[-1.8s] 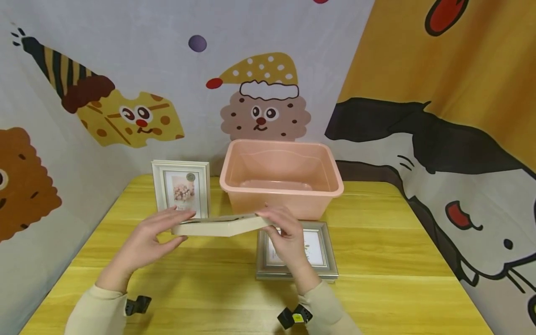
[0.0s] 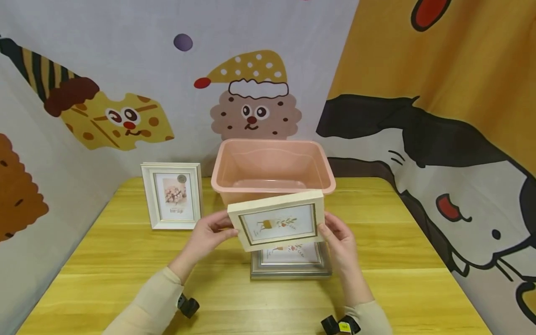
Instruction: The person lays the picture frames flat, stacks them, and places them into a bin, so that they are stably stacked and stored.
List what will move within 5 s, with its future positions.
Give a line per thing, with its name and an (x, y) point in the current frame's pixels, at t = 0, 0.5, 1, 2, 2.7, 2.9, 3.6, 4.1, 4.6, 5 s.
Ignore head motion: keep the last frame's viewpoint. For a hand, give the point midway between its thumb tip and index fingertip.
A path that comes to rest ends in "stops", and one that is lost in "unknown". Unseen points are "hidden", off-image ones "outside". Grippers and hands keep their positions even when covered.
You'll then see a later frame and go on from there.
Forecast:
light wooden picture frame with deer print: (277, 221) (286, 230) (287, 237) (290, 239) stops
left hand: (240, 223) (248, 225) (250, 229) (254, 230) (255, 231) (254, 231) (217, 223) (192, 219) (170, 216) (147, 209)
right hand: (323, 220) (328, 220) (325, 228) (325, 232) (326, 233) (326, 233) (317, 226) (299, 229) (274, 232) (258, 234)

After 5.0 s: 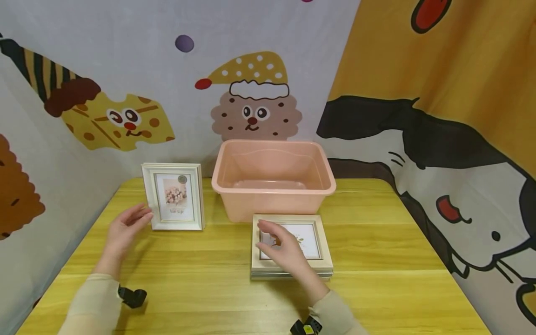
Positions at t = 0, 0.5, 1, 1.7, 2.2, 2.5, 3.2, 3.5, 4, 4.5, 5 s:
white picture frame with pink flower print: (174, 196) (174, 196) (174, 197) (171, 206) (173, 219) (186, 225) (226, 232) (225, 236) (252, 221) (261, 211) (273, 199)
left hand: (147, 210) (143, 206) (153, 205) (152, 222) (151, 228) (159, 230) (171, 212) (201, 211) (210, 219) (211, 212) (225, 199)
right hand: (259, 234) (244, 237) (230, 236) (226, 232) (230, 227) (229, 229) (255, 230) (262, 233) (292, 221) (311, 217) (321, 211)

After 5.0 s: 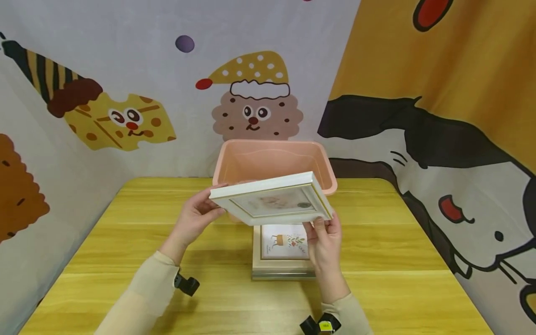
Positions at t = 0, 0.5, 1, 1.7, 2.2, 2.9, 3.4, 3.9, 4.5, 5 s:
light wooden picture frame with deer print: (290, 242) (290, 242) (290, 242) (290, 242) (290, 242) (290, 242) (290, 242) (290, 242) (297, 271) (298, 273)
white picture frame with pink flower print: (273, 199) (283, 204) (290, 212) (293, 230) (292, 233) stops
left hand: (226, 199) (239, 203) (248, 204) (251, 213) (253, 215) (254, 218) (254, 219) (254, 230) (257, 235) (257, 234)
right hand: (322, 211) (330, 210) (337, 210) (336, 230) (331, 234) stops

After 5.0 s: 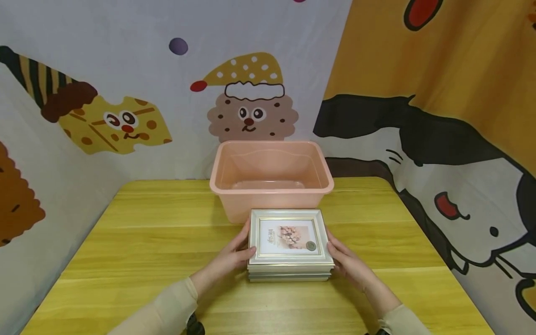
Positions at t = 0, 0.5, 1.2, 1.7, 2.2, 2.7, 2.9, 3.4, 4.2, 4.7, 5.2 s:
light wooden picture frame with deer print: (290, 271) (282, 271) (284, 260) (278, 224) (273, 179) (270, 166) (269, 167) (269, 175) (270, 179) stops
white picture frame with pink flower print: (289, 236) (282, 234) (283, 214) (281, 177) (274, 138) (270, 132) (269, 136) (269, 148) (270, 155) stops
silver-gray picture frame: (289, 277) (281, 278) (283, 264) (280, 230) (274, 186) (271, 175) (270, 177) (270, 183) stops
left hand: (254, 234) (245, 230) (238, 209) (231, 168) (228, 129) (230, 124) (232, 129) (236, 142) (240, 153) stops
right hand: (328, 236) (328, 235) (336, 213) (338, 175) (324, 135) (314, 128) (310, 133) (306, 145) (304, 153) stops

